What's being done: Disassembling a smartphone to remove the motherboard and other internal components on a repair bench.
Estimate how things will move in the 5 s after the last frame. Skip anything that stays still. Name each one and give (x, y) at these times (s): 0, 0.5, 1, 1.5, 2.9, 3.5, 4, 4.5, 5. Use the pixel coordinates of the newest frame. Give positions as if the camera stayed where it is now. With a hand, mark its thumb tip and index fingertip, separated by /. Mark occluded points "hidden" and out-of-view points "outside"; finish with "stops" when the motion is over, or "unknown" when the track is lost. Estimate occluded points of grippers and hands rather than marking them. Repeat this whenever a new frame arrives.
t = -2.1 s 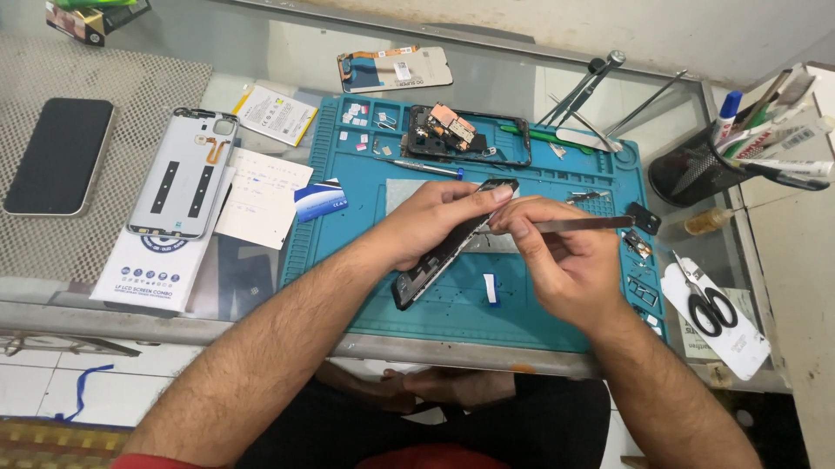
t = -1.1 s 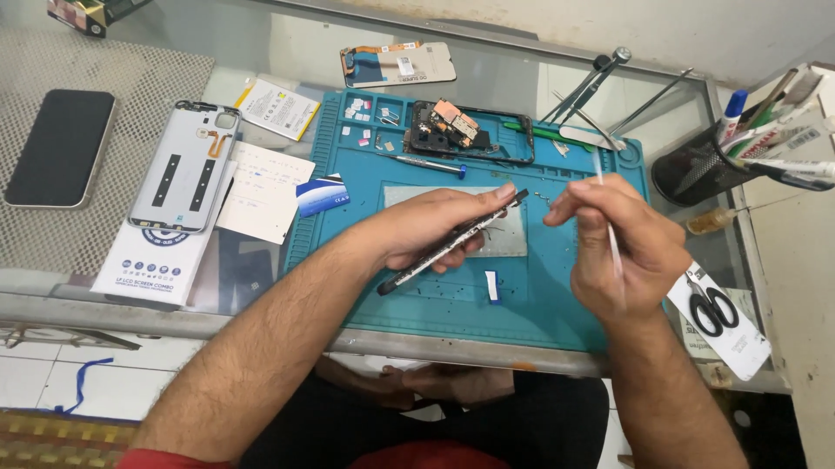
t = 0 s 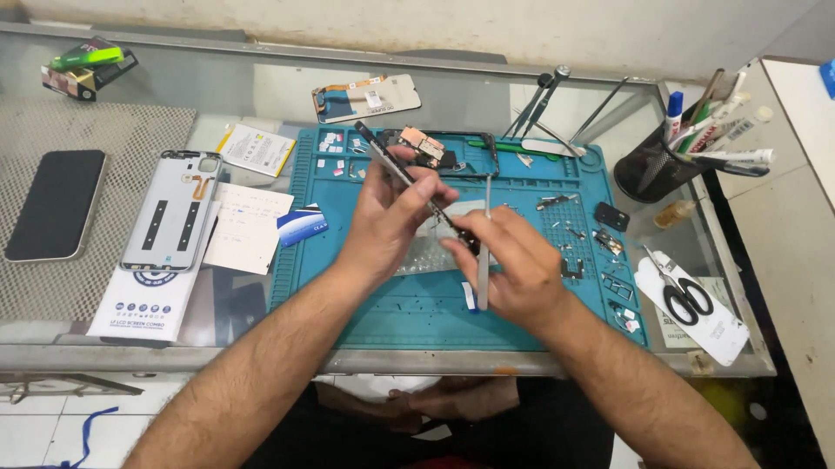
black smartphone chassis: (417, 188) (409, 182) (410, 185) (413, 184) (405, 181) (404, 183) (401, 184) (434, 230) (451, 207)
metal tweezers: (484, 248) (523, 249) (506, 257) (497, 263) (507, 251) (481, 271) (468, 277) (526, 223) (527, 248)
left hand: (429, 183)/(413, 152) (443, 184)/(409, 149) (444, 187)/(413, 149) (447, 189)/(411, 148) (446, 190)/(403, 146) (446, 190)/(402, 146) (443, 191)/(403, 151) (467, 214)/(469, 197) (362, 150)/(412, 142)
right hand: (450, 240)/(457, 216) (500, 231)/(477, 211) (476, 234)/(458, 229) (470, 236)/(456, 230) (476, 221)/(460, 220) (457, 239)/(447, 235) (450, 248)/(439, 236) (479, 209)/(481, 189) (505, 227)/(497, 228)

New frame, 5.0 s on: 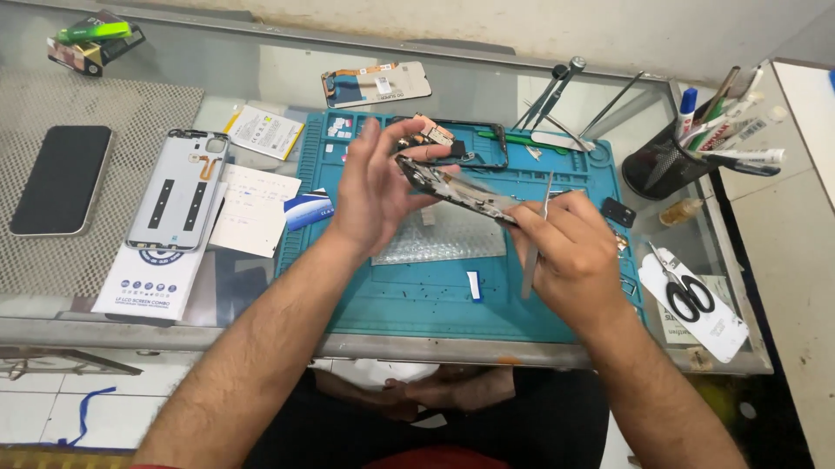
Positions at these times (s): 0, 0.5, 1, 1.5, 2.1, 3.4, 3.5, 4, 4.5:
metal tweezers: (538, 237) (509, 247) (572, 193) (540, 229) (534, 236) (533, 240) (538, 228) (538, 236) (532, 248)
left hand: (378, 132)/(425, 128) (457, 189)/(422, 135) (460, 184)/(441, 140) (463, 186)/(437, 151) (464, 185)/(435, 155) stops
right hand: (516, 215)/(509, 217) (471, 242)/(477, 220) (544, 189)/(513, 188) (507, 209)/(489, 211) (501, 210)/(483, 213) (498, 213)/(478, 223) (504, 208)/(484, 219) (505, 213)/(485, 218) (493, 217)/(479, 222)

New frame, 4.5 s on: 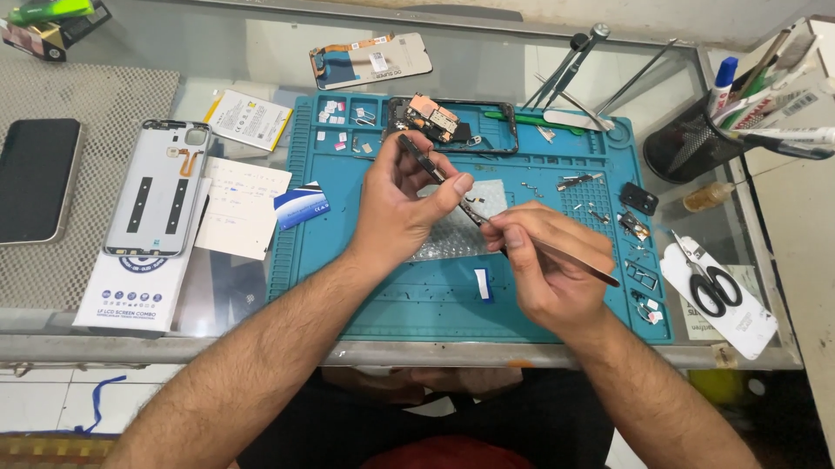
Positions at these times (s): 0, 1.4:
black smartphone chassis: (458, 199) (434, 207)
metal tweezers: (548, 250) (485, 207)
left hand: (466, 181)/(432, 148) (435, 143)/(436, 151)
right hand: (506, 222)/(490, 227) (568, 108)/(572, 93)

